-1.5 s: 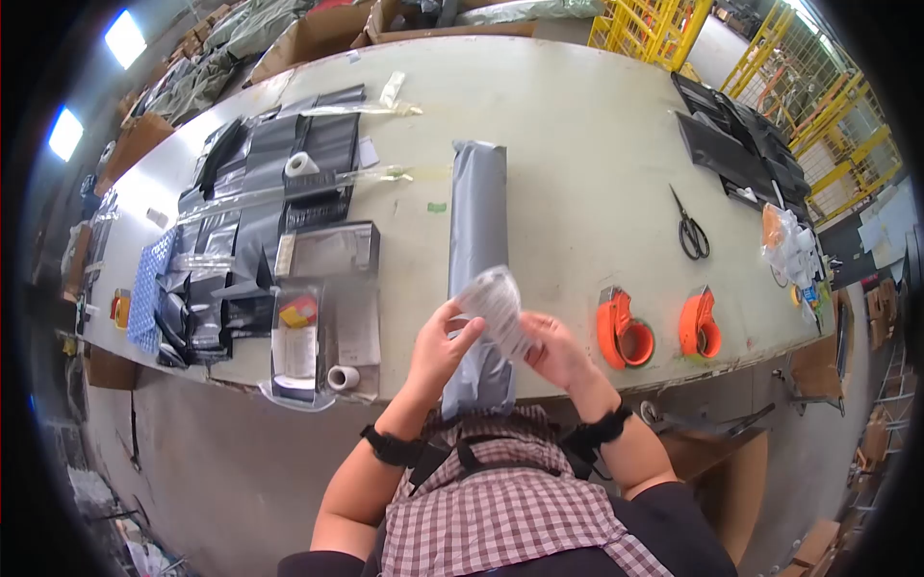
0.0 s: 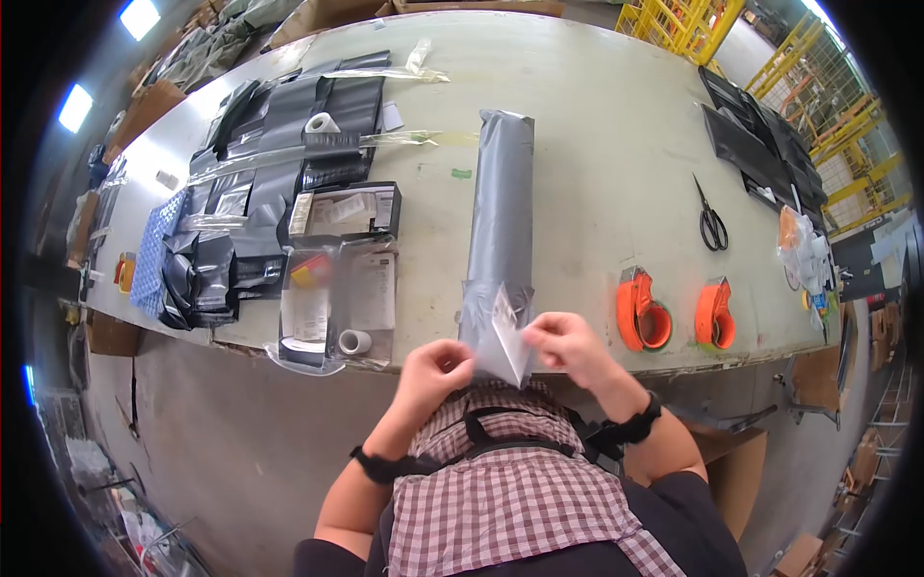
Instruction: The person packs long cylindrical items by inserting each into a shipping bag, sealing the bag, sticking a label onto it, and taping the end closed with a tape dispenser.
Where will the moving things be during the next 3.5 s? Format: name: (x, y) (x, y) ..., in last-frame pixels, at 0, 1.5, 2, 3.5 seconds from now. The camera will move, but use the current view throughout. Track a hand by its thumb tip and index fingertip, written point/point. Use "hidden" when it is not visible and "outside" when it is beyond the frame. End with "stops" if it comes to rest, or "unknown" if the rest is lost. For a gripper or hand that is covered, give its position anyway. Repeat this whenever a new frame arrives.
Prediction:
long gray bagged package: (501, 238) (509, 312) (495, 321) (499, 307)
orange tape dispenser: (641, 313) (586, 370) (540, 448) (509, 416)
left hand: (472, 364)/(469, 359) (547, 355)/(515, 298) (453, 406)/(460, 407) (464, 437)/(440, 402)
right hand: (530, 333)/(530, 338) (600, 408)/(604, 388) (574, 470)/(568, 455) (515, 418)/(537, 416)

